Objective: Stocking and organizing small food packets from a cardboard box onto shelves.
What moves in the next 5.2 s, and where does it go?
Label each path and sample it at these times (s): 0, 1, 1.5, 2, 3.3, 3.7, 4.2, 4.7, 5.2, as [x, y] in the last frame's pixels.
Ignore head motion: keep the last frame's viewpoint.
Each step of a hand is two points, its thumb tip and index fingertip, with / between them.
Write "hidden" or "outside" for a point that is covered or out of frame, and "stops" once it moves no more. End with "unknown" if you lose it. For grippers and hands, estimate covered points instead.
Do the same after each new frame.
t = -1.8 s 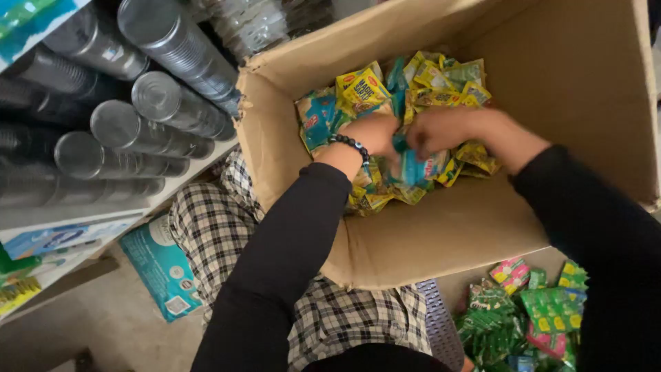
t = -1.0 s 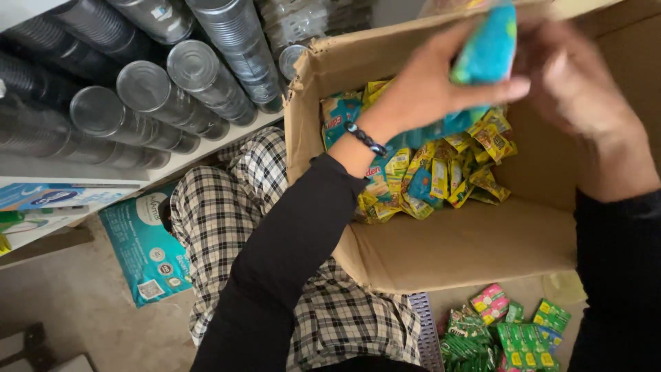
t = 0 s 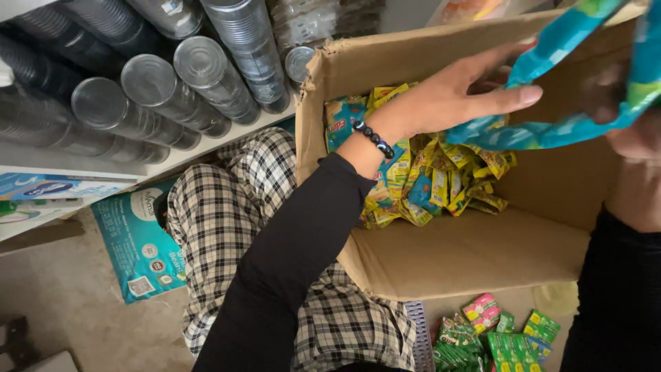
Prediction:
long teal Eden cheese sachet strip: [578, 93] [525, 46] [498, 57] [594, 94] [511, 56] [504, 67] [514, 67] [507, 54] [524, 61]
left hand: [527, 103]/[538, 41] [525, 58]/[519, 15] [470, 14]/outside [540, 78]/[513, 109] [490, 58]/[493, 9] [488, 59]/[485, 10] [497, 71]/[494, 15] [494, 67]/[487, 11] [496, 47]/[502, 12]
right hand: outside/[649, 73] [516, 86]/[574, 45] [477, 117]/[493, 57] outside/[639, 78] [506, 108]/[549, 23] [481, 109]/[528, 32] [513, 92]/[558, 21] [495, 92]/[543, 24] [541, 76]/[572, 25]

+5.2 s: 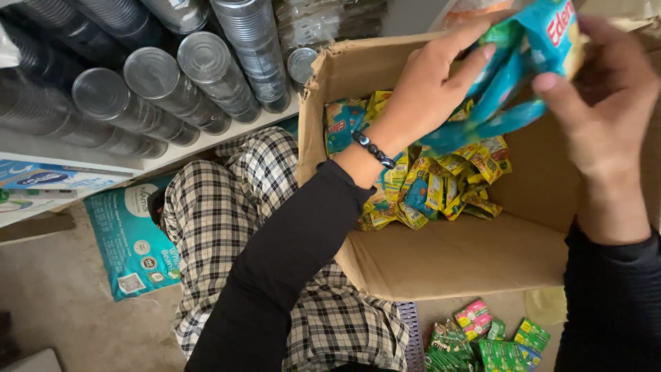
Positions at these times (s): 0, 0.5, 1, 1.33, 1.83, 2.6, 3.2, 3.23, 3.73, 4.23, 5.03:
long teal Eden cheese sachet strip: [522, 67] [567, 75] [554, 56] [583, 62] [632, 81] outside [527, 193] [532, 192] outside outside outside
left hand: [496, 54]/[501, 20] [498, 107]/[509, 36] [483, 24]/outside outside outside [469, 129]/[478, 96] [350, 80]/[406, 72] [360, 83]/[408, 75] [381, 208]/[379, 100] [261, 78]/[259, 3] [404, 109]/[386, 8]
right hand: [538, 82]/[567, 35] [622, 109]/[595, 108] [561, 123]/[595, 42] [508, 113]/[537, 35] outside unknown

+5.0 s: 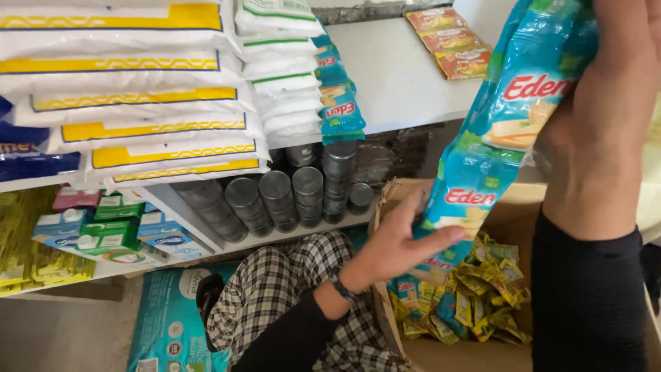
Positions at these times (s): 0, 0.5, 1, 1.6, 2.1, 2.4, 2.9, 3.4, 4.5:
long teal Eden cheese sachet strip: [501, 134] [550, 141] [549, 152] [525, 142] [540, 139] [534, 140] [497, 144] [507, 119] [440, 132]
left hand: [458, 234]/[445, 184] [458, 225]/[437, 165] [450, 190]/[414, 157] [386, 161]/[376, 157] [433, 190]/[418, 148] [445, 210]/[421, 159] [360, 165]/[353, 131] [389, 188]/[414, 147] [413, 236]/[393, 199]
right hand: [608, 8]/[590, 13] outside/[641, 59] outside outside/[642, 83] outside/[635, 70] outside/[634, 95] [655, 113]/[619, 84] [653, 107]/[628, 84] [476, 38]/[459, 32]

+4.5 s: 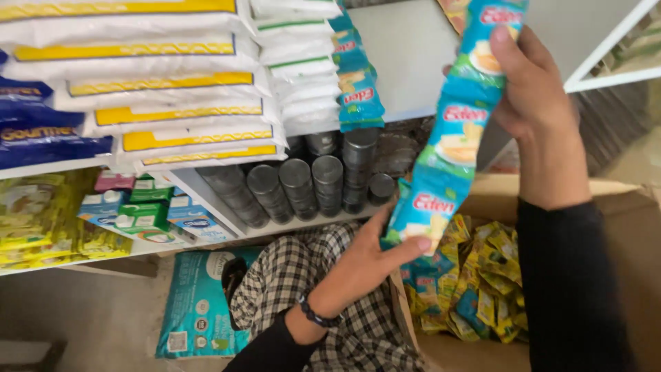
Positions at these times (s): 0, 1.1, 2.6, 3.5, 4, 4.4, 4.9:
long teal Eden cheese sachet strip: [460, 129] [367, 63] hidden [336, 92] stops
teal Eden cheese packet: hidden hidden [414, 223] [424, 256] [499, 220] [513, 215] outside
left hand: [424, 239]/[405, 198] [373, 105]/[368, 66] [482, 369]/[486, 329] [439, 220]/[429, 221] [492, 196]/[497, 202] [500, 215]/[507, 193] [498, 63]/outside
right hand: [500, 29]/[482, 23] outside [485, 202]/[471, 205] [425, 246]/[423, 244] [516, 230]/[509, 227] [517, 226]/[514, 237] outside

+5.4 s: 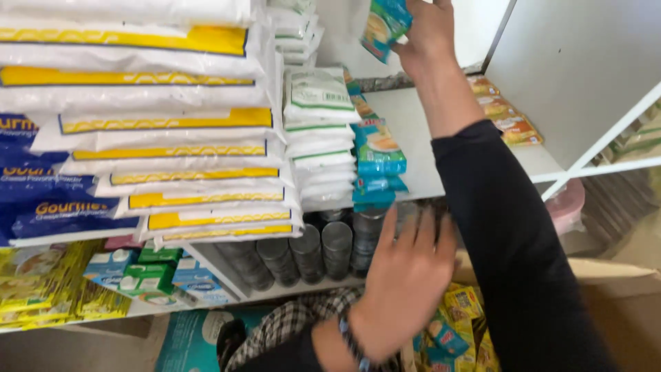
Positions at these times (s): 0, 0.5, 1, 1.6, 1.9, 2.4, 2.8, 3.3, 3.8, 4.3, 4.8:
teal Eden cheese packet: [386, 26] [343, 81] hidden hidden hidden hidden hidden hidden hidden hidden hidden
short teal Eden sachet strip: outside outside outside outside outside [527, 332] [618, 310] [575, 328] [500, 234] [413, 175] [409, 171]
small teal Eden cheese packet: [484, 344] [484, 344] [484, 344] [484, 344] [478, 317] [515, 316] [571, 315] [550, 314] [491, 259] [443, 245] [436, 234]
left hand: [438, 253]/[438, 214] [439, 309]/[425, 268] [443, 325]/[454, 305] [445, 349]/[441, 347] [446, 356]/[442, 350] [477, 332]/[471, 330] [525, 306]/[523, 296] [517, 321]/[491, 266] [496, 269]/[486, 256] [423, 215]/[430, 220] [429, 230]/[434, 215]
right hand: outside [350, 79]/[360, 64] [497, 217]/[489, 215] outside outside [521, 347]/[543, 339] [635, 330]/[652, 296] [593, 330]/[587, 297] [542, 195]/[528, 189] [419, 154]/[419, 133] [406, 144]/[409, 130]

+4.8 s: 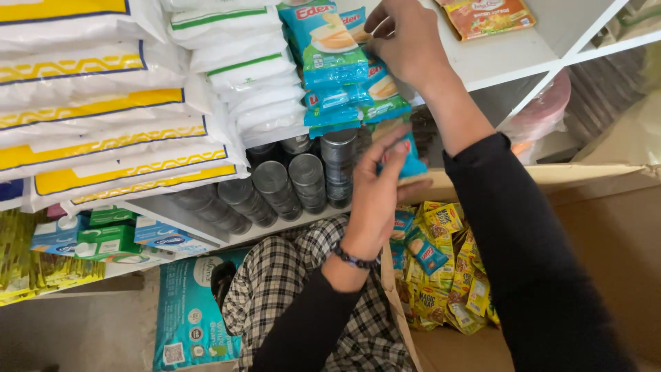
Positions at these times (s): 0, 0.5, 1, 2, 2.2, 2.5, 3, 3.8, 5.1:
short teal Eden sachet strip: [377, 81] [372, 73] [369, 51] stops
small teal Eden cheese packet: [403, 150] [408, 166] [412, 74] [394, 101] stops
bunch of teal Eden sachets: [415, 242] [415, 242] [415, 242] [415, 242] [415, 242] [415, 242] [406, 223] [439, 217] [593, 83]
left hand: [401, 147]/[408, 129] [421, 181]/[385, 139] [434, 142]/[381, 93] [447, 194]/[438, 155] [464, 249]/[473, 221] [476, 225]/[472, 226] [425, 232]/[422, 230] [430, 211]/[426, 212] [529, 16]/[527, 9]
right hand: [371, 46]/[373, 25] [360, 45]/[361, 16] [411, 58]/[413, 21] [420, 57]/[426, 51] [492, 149]/[494, 155] [464, 255]/[466, 247] [429, 253]/[429, 244] [395, 253]/[397, 235] [565, 69]/[577, 15]

